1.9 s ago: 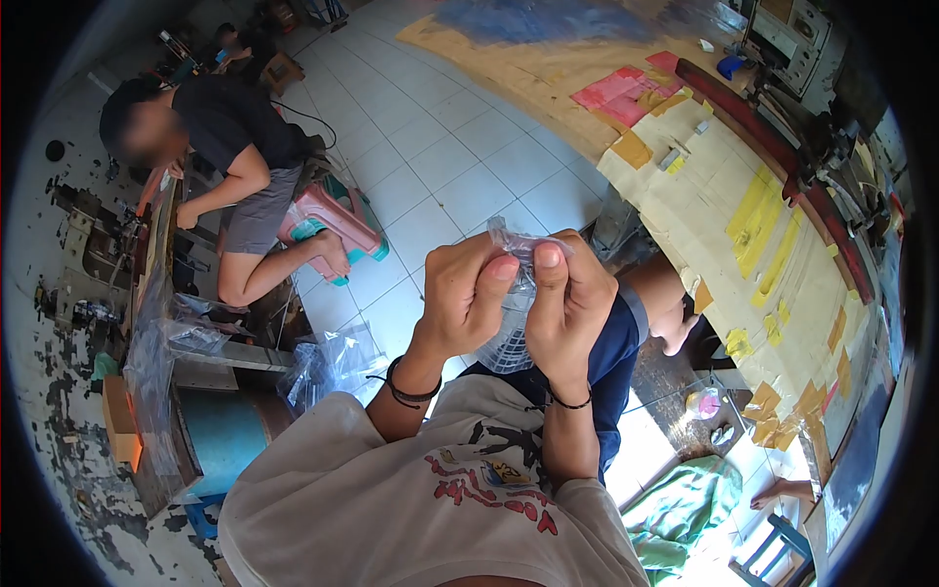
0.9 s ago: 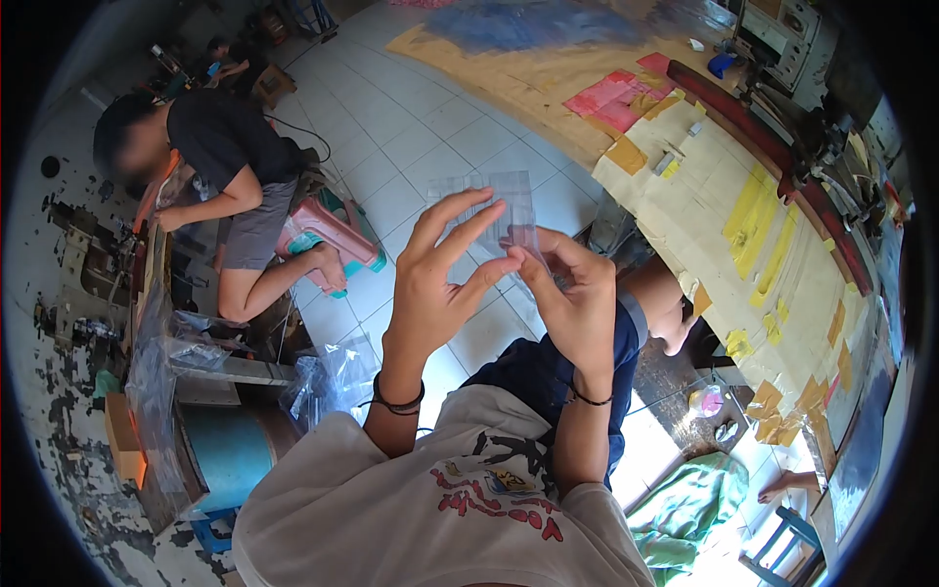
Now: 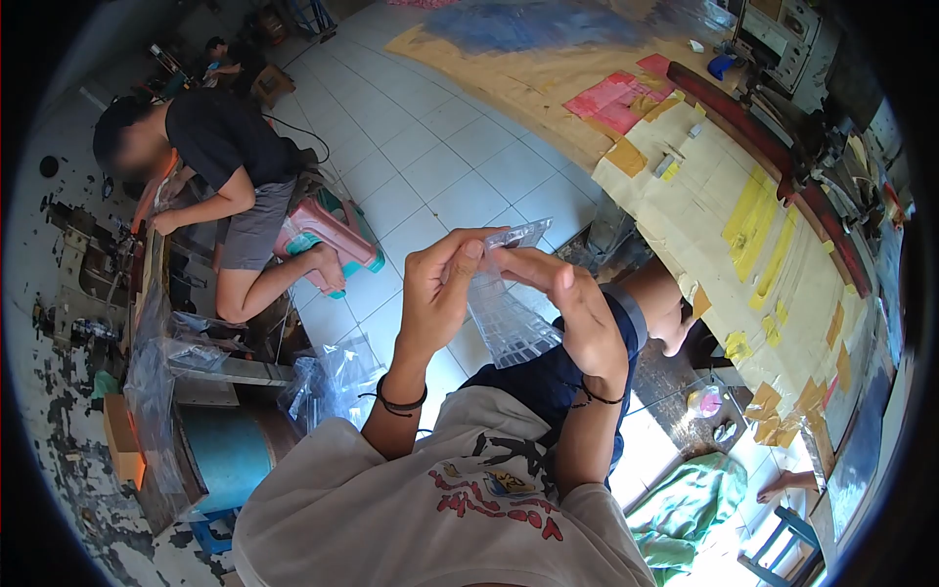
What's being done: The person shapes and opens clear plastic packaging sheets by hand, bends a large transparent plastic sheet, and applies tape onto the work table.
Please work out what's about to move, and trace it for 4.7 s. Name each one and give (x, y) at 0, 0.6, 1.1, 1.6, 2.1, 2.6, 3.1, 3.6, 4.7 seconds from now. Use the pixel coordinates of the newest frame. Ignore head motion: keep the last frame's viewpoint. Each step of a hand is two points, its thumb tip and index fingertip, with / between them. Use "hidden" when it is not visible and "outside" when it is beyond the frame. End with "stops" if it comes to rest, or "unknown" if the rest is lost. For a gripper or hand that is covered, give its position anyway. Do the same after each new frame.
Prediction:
clear grid-patterned plastic sheet: (511, 298) (515, 272) (472, 261) (485, 278) (463, 317) (452, 294) (474, 218) (467, 194) (438, 203)
left hand: (482, 240)/(497, 226) (470, 239)/(493, 240) (457, 267)/(471, 248) (478, 251)/(476, 229) (441, 230)/(454, 257) (424, 252)/(438, 267) (428, 244)/(426, 238) (449, 253)/(390, 204) (467, 241)/(479, 228)
right hand: (522, 274)/(498, 259) (504, 251)/(521, 220) (475, 253)/(493, 212) (495, 262)/(505, 220) (498, 244)/(502, 214) (472, 269)/(502, 230) (529, 231)/(528, 206) (536, 223)/(511, 201) (489, 245)/(501, 205)

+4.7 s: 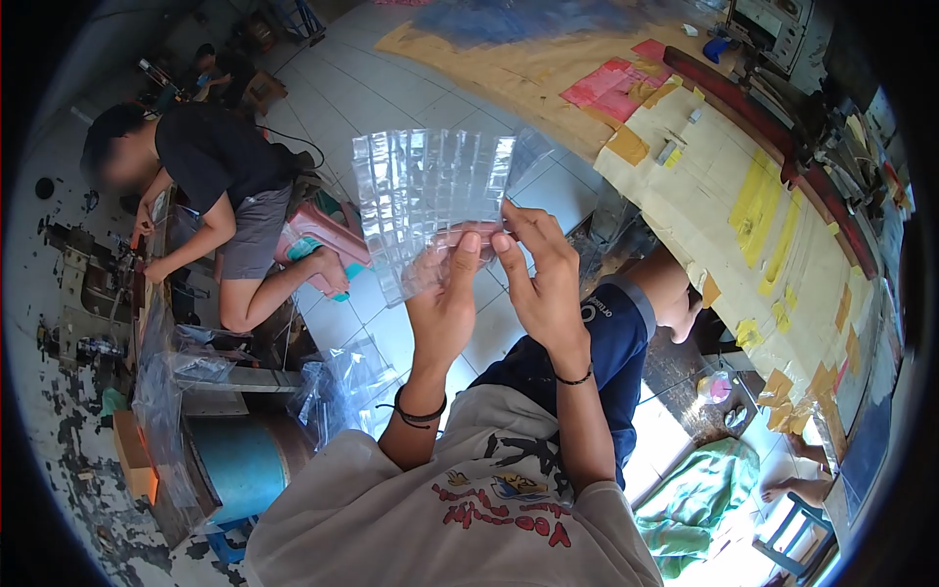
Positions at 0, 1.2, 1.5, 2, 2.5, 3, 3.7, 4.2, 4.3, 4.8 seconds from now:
clear grid-patterned plastic sheet: (437, 203) (446, 249) (447, 282) (497, 335) (526, 367) (517, 362) (510, 353) (522, 262) (513, 276) (561, 352)
left hand: (470, 240)/(481, 225) (364, 286)/(337, 238) (458, 272)/(444, 257) (503, 311)/(508, 306) (552, 333)/(547, 346) (539, 375)/(541, 363) (525, 371)/(521, 361) (484, 296)/(453, 218) (524, 305)/(519, 245) (561, 339)/(528, 308)
right hand: (493, 243)/(502, 200) (504, 245)/(509, 198) (494, 268)/(479, 234) (528, 316)/(522, 283) (560, 335)/(552, 315) (569, 355)/(555, 312) (560, 334)/(546, 295) (555, 282)/(549, 278) (542, 286)/(537, 282) (572, 321)/(572, 330)

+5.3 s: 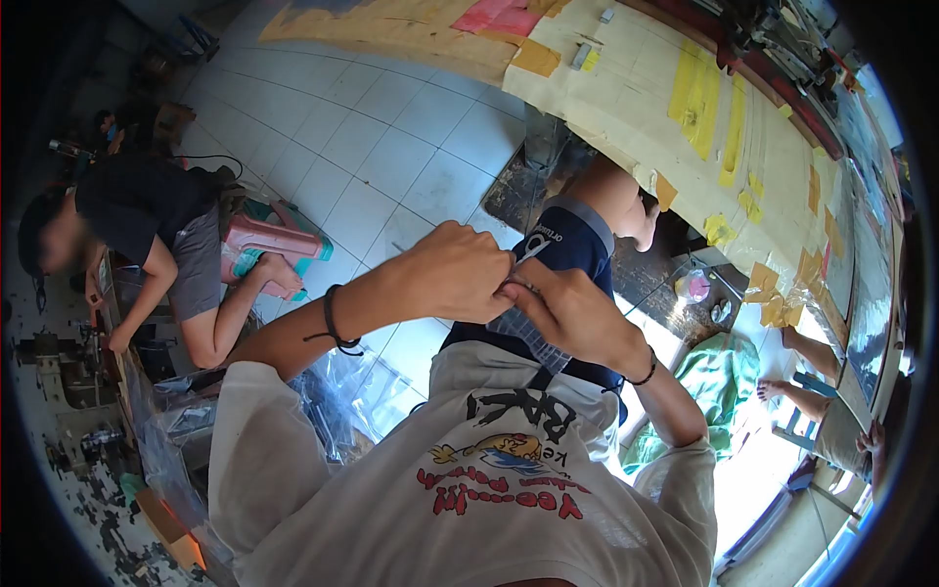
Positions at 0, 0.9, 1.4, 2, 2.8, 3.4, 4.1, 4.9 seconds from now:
clear grid-patterned plastic sheet: (531, 323) (563, 323) (569, 255) (554, 288) (513, 358) (582, 352) (594, 321) (551, 221)
left hand: (496, 288)/(480, 272) (541, 284)/(534, 258) (547, 238)/(531, 201) (536, 243)/(604, 204) (484, 333)/(550, 304) (553, 316)/(598, 271) (573, 321)/(568, 317) (533, 255)/(538, 246)
right hand: (513, 297)/(518, 287) (544, 294)/(547, 309) (525, 331)/(531, 327) (544, 331)/(579, 336) (540, 401)/(571, 388) (601, 330)/(630, 338) (610, 280)/(625, 249) (584, 277)/(576, 266)

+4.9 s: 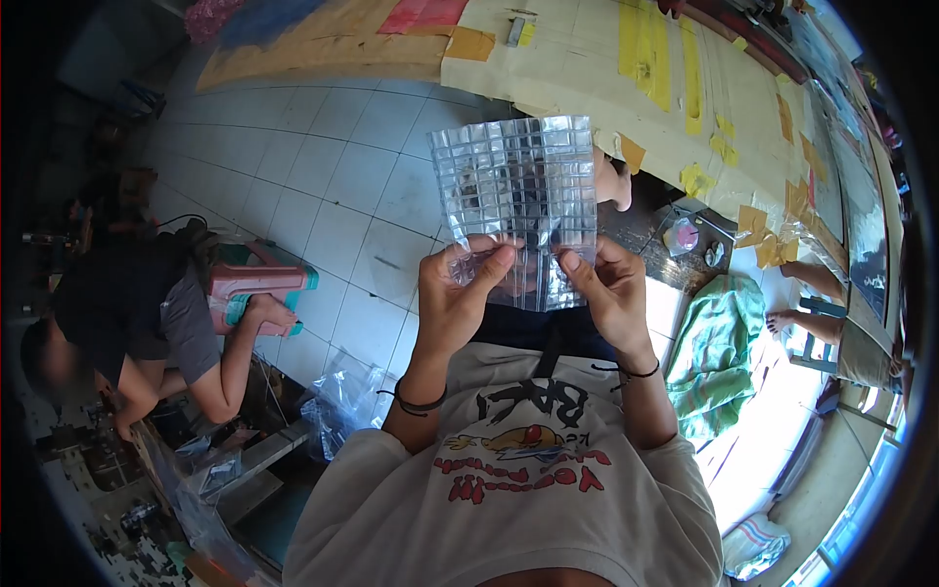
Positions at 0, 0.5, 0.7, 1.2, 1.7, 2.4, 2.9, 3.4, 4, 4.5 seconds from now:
clear grid-patterned plastic sheet: (518, 210) (524, 214) (515, 209) (546, 261) (529, 283) (537, 242) (571, 287) (543, 243) (768, 301) (807, 361)
left hand: (506, 249)/(510, 239) (467, 267)/(479, 233) (462, 259)/(470, 232) (494, 263)/(492, 245) (476, 215)/(484, 226) (492, 249)/(495, 230) (479, 232)/(492, 227) (499, 225)/(522, 228) (643, 308)/(650, 308) (616, 257)/(624, 243)
right hand: (564, 261)/(553, 250) (566, 240)/(555, 239) (556, 245)/(546, 232) (577, 248)/(559, 237) (555, 263)/(538, 257) (555, 271)/(560, 252) (608, 295)/(600, 300) (586, 284)/(576, 286) (783, 364)/(773, 338) (796, 369)/(791, 358)

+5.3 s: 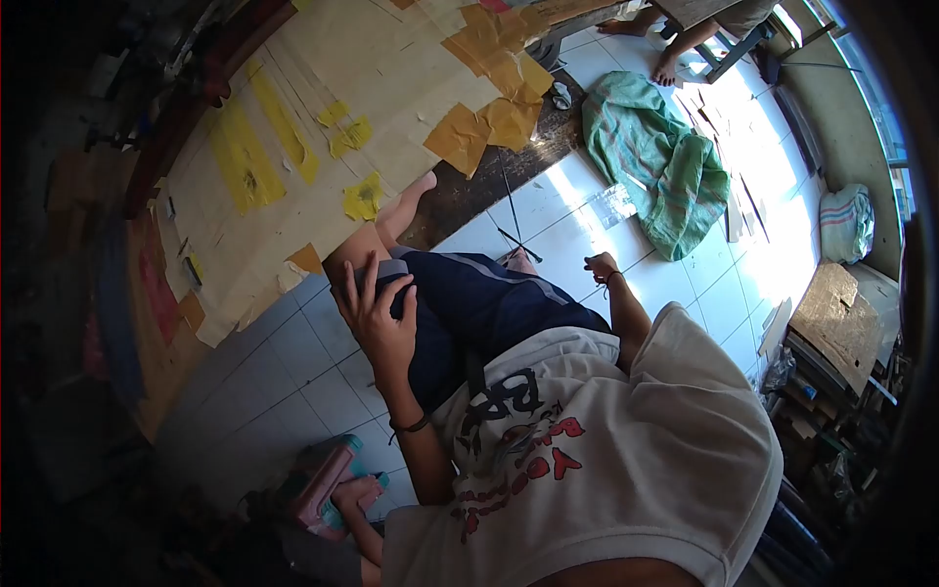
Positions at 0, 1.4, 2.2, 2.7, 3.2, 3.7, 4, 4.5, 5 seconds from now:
left hand: (410, 289)/(406, 281) (473, 360)/(476, 356) outside unknown
right hand: (583, 258)/(584, 268) (548, 281)/(545, 286) (530, 271)/(526, 272) (568, 242)/(564, 239) unknown

